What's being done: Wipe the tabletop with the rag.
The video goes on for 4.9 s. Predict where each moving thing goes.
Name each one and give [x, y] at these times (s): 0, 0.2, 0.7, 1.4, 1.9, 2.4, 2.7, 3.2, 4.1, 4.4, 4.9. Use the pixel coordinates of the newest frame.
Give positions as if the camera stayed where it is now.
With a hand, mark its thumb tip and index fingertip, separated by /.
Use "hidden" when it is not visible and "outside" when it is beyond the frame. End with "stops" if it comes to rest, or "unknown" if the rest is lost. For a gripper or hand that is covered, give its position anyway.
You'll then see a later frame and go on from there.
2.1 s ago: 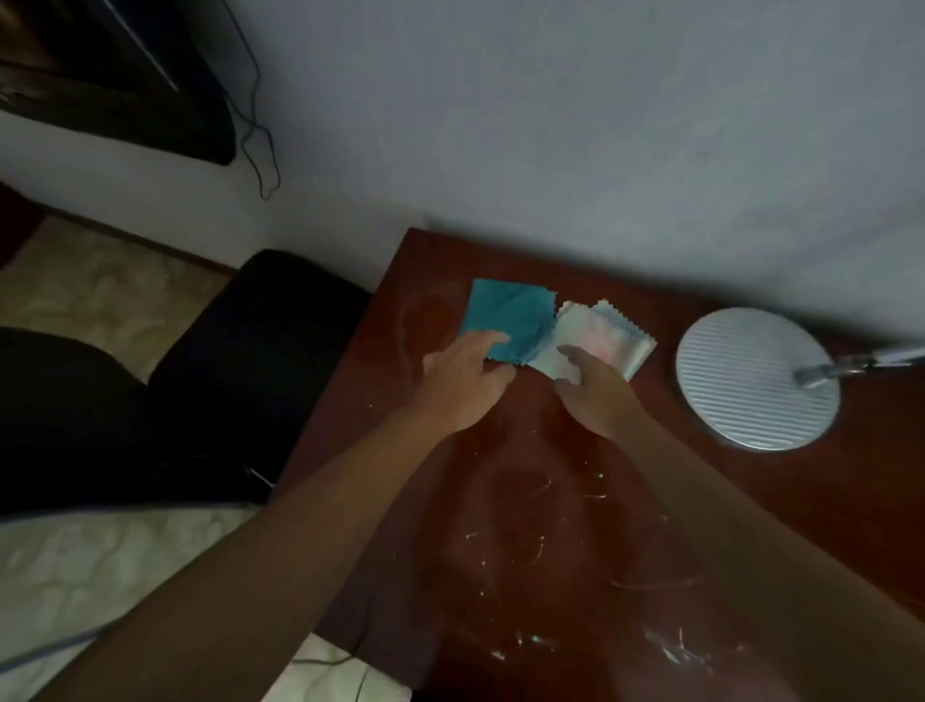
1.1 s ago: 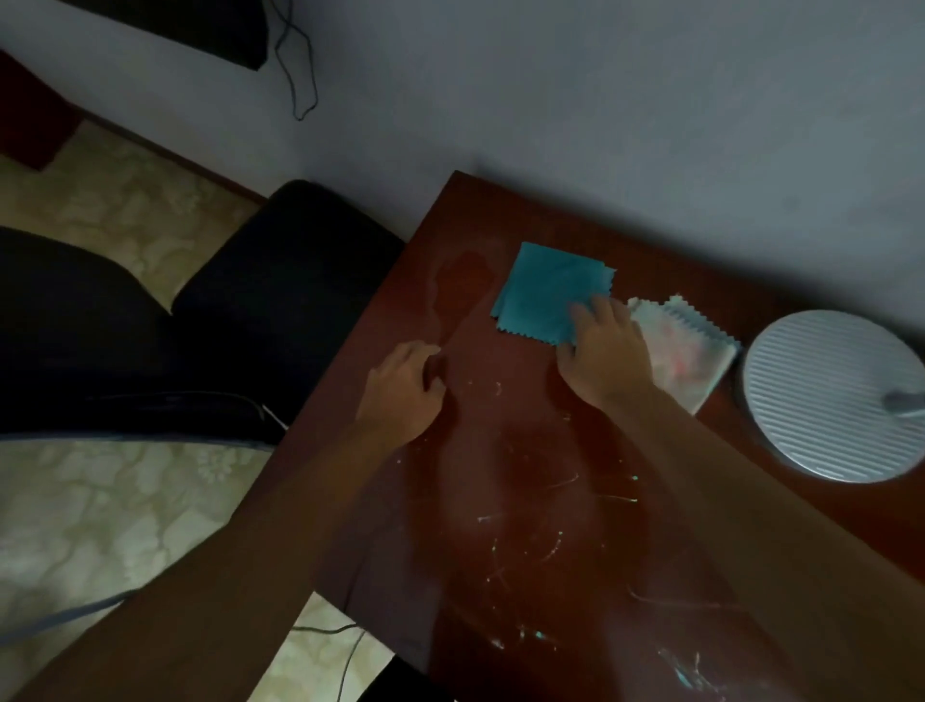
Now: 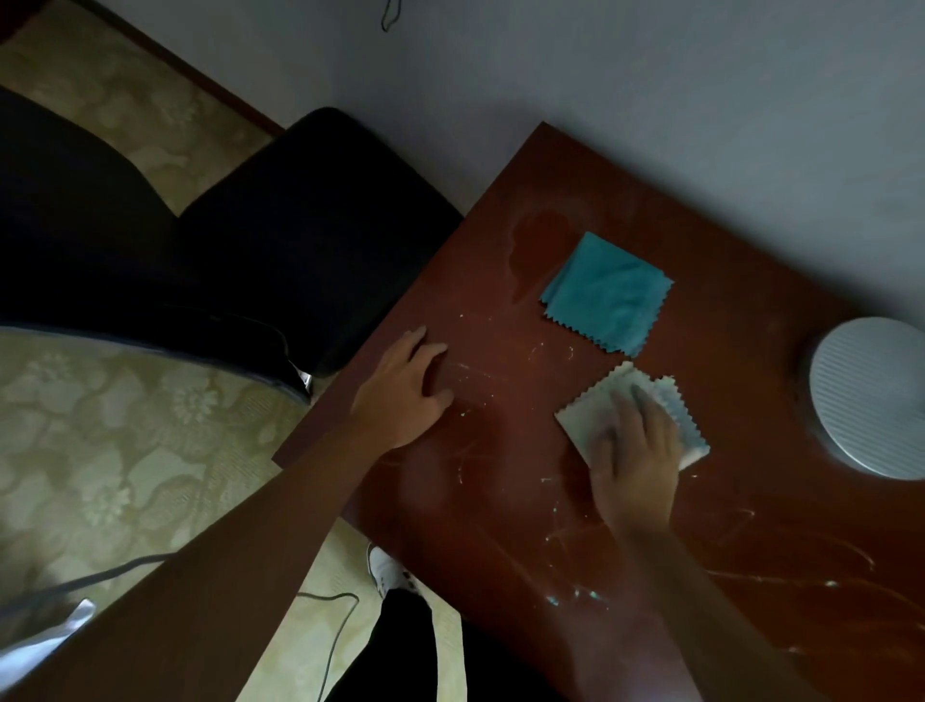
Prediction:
pale white-green rag with zigzag edges: [632, 421] [629, 418] [522, 393] [469, 337] [458, 351] [447, 422] [459, 373] [464, 358] [453, 427] [386, 462] [437, 465]
left hand: [451, 388]/[443, 339] [435, 385]/[430, 342] [380, 370]/[360, 333] [358, 352]/[360, 361] [360, 353]/[361, 362] [362, 354]/[364, 364] [358, 355]/[366, 369] [356, 352]/[361, 377] [368, 361]/[365, 358] [374, 367]/[363, 355] [381, 381]/[370, 337]
right hand: [613, 432]/[621, 394] [613, 415]/[641, 382] [495, 393]/[524, 351] [446, 346]/[455, 306] [435, 362]/[444, 321] [424, 429]/[432, 383] [431, 367]/[462, 331] [432, 350]/[462, 316] [425, 420]/[444, 380] [365, 460]/[387, 417] [413, 462]/[436, 422]

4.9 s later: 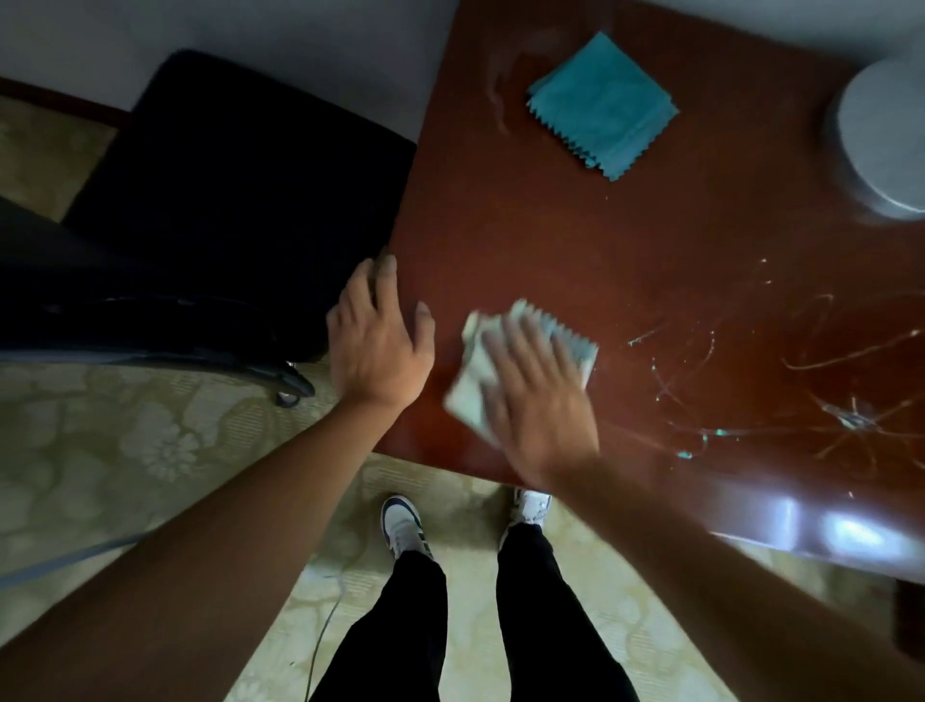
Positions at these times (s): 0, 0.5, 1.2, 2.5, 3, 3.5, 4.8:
pale white-green rag with zigzag edges: [520, 371] [580, 363] [582, 273] [460, 113] [518, 283] [642, 340] [676, 196]
left hand: [418, 307]/[383, 263] [519, 298]/[495, 269] [531, 290]/[497, 261] [457, 276]/[402, 255] [468, 297]/[418, 262] [621, 348]/[606, 299] [629, 276]/[593, 243]
right hand: [492, 378]/[497, 329] [553, 383]/[538, 336] [559, 285]/[539, 249] [435, 123]/[429, 87] [490, 306]/[470, 262] [612, 365]/[590, 313] [656, 198]/[647, 160]

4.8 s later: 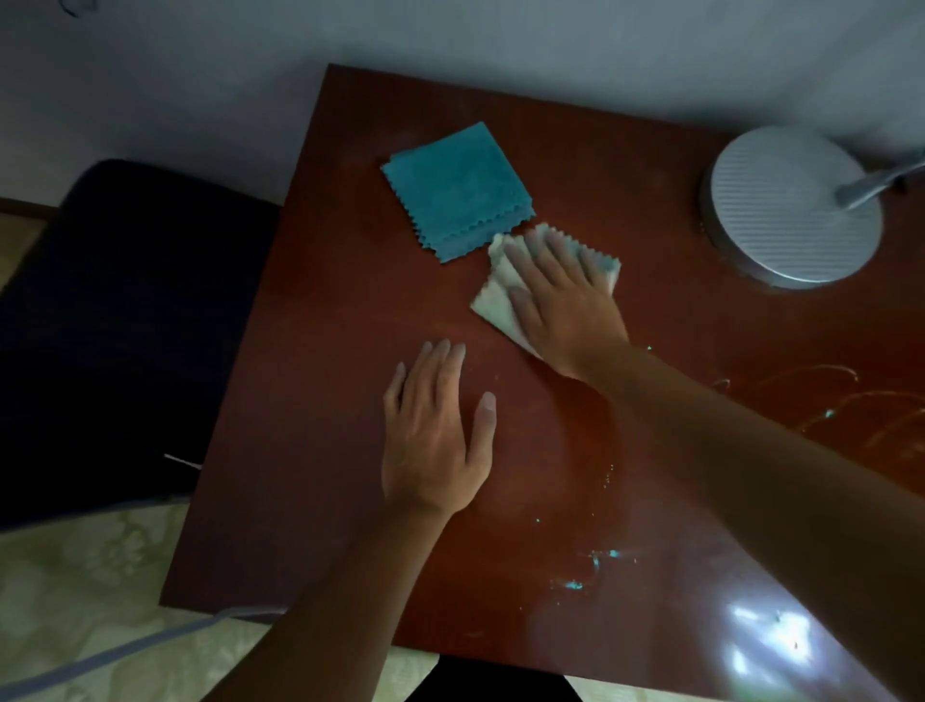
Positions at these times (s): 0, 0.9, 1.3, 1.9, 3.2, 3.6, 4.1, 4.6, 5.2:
pale white-green rag with zigzag edges: [545, 287] [623, 149] [625, 255] [654, 269] [648, 319] [648, 306] [651, 303] [594, 412] [579, 404]
left hand: [483, 388]/[454, 347] [578, 305]/[556, 274] [579, 309]/[551, 277] [566, 320]/[555, 283] [469, 431]/[447, 388] [468, 431]/[448, 390] [469, 430]/[450, 390] [473, 432]/[452, 389] [477, 432]/[454, 392]
right hand: [519, 293]/[514, 249] [601, 144]/[600, 118] [605, 265]/[590, 226] [634, 279]/[613, 241] [626, 332]/[612, 286] [625, 318]/[621, 275] [625, 311]/[622, 268] [568, 430]/[551, 378] [551, 417]/[537, 368]

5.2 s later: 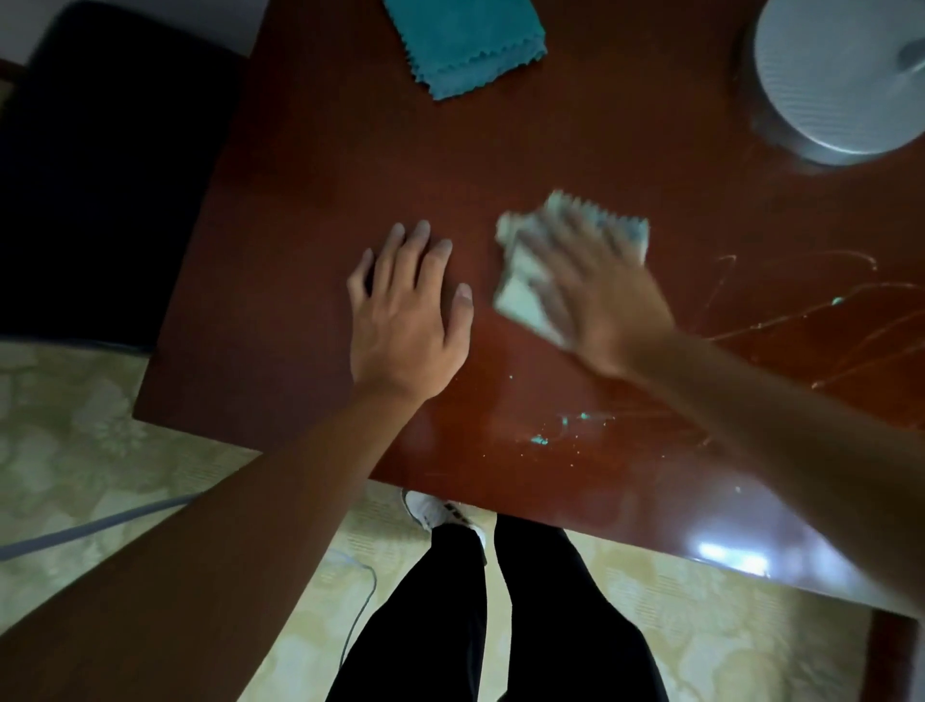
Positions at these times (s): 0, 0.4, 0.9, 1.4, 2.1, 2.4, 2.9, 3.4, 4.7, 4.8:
pale white-green rag with zigzag edges: [569, 268] [555, 346] [563, 318] [542, 334] [559, 345] [594, 398] [573, 414] [523, 372] [430, 264] [407, 289]
left hand: [457, 282]/[438, 243] [461, 287]/[441, 243] [456, 346]/[443, 298] [444, 341]/[436, 301] [455, 345]/[437, 306] [456, 344]/[435, 304] [455, 345]/[437, 306] [442, 346]/[432, 304] [316, 356]/[307, 311] [300, 348]/[288, 304]
right hand: [538, 278]/[529, 229] [524, 353]/[524, 300] [530, 325]/[533, 274] [507, 346]/[507, 290] [528, 360]/[519, 299] [559, 404]/[564, 348] [538, 423]/[543, 364] [482, 384]/[486, 324] [394, 263]/[401, 210] [367, 295]/[380, 239]

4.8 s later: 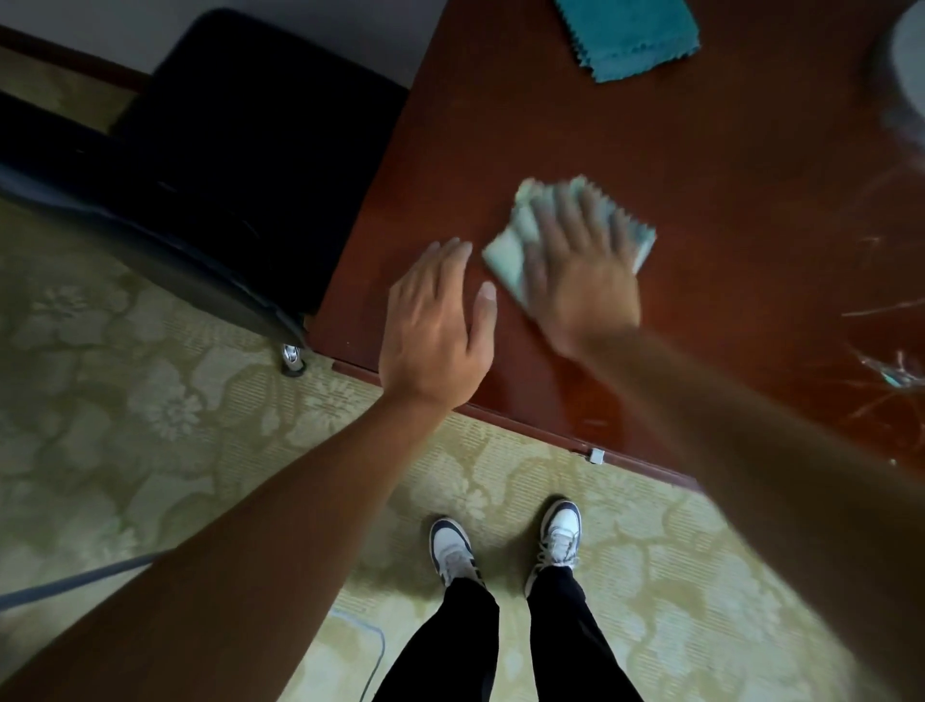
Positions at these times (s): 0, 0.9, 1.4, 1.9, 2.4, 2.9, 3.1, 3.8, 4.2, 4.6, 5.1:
pale white-green rag with zigzag edges: [568, 246] [404, 290] [579, 267] [913, 345] outside outside [897, 333] [885, 437] [887, 434] [860, 392] outside
left hand: [483, 285]/[463, 249] [301, 309]/[316, 290] [566, 284]/[561, 267] [912, 354]/[889, 348] [844, 324]/[813, 280] [839, 320]/[807, 288] [842, 321]/[808, 286] [848, 324]/[811, 288] [854, 325]/[815, 293] [863, 327]/[823, 294] [863, 341]/[829, 296]
right hand: [534, 247]/[543, 201] [363, 296]/[360, 245] [543, 287]/[565, 214] [870, 357]/[882, 296] [916, 243]/[908, 200] [921, 237]/[888, 196] [880, 337]/[851, 289] [858, 444]/[830, 387] [856, 435]/[853, 378] [830, 394]/[831, 335] outside

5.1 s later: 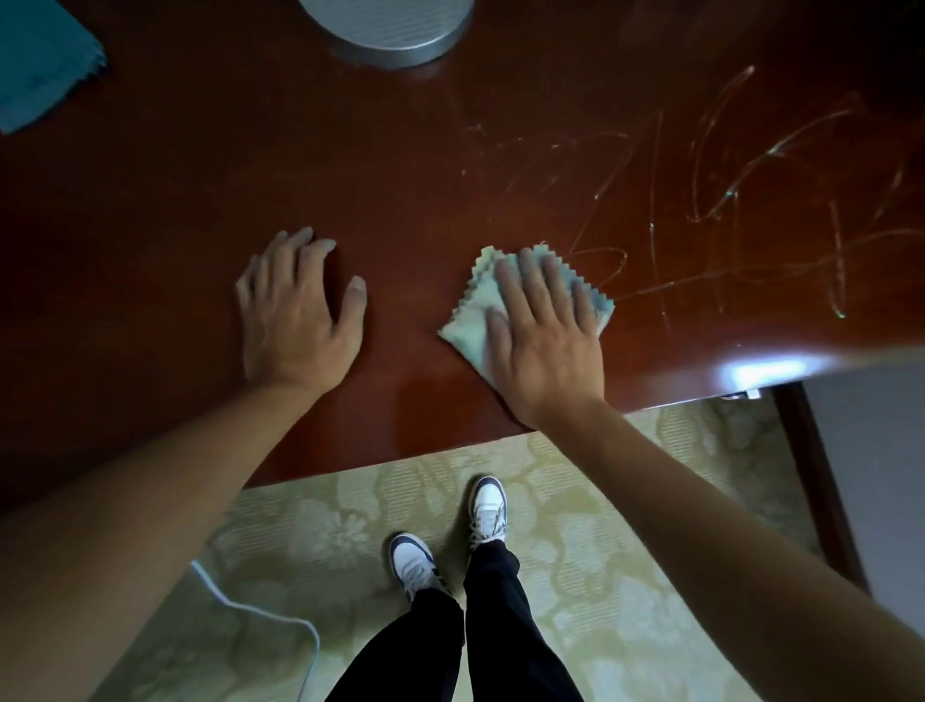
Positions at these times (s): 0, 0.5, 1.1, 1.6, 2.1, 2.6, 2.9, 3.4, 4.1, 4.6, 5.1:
pale white-green rag with zigzag edges: [525, 316] [488, 341] [561, 247] [532, 227] [453, 184] [341, 119] [328, 111] [445, 160] [516, 247] [505, 301] [481, 240]
left hand: [354, 278]/[327, 246] [441, 280]/[433, 250] [456, 255]/[434, 226] [454, 254]/[432, 226] [449, 254]/[426, 236] [449, 255]/[429, 233] [446, 255]/[434, 232] [438, 252]/[421, 221] [430, 250]/[418, 230] [409, 322]/[398, 279] [409, 332]/[397, 286]
right hand: [500, 313]/[512, 265] [452, 353]/[454, 295] [542, 249]/[538, 208] [510, 233]/[494, 197] [431, 206]/[409, 175] [322, 121]/[304, 102] [304, 108]/[294, 92] [416, 169]/[397, 141] [495, 261]/[472, 220] [488, 316]/[463, 267] [453, 245]/[451, 197]

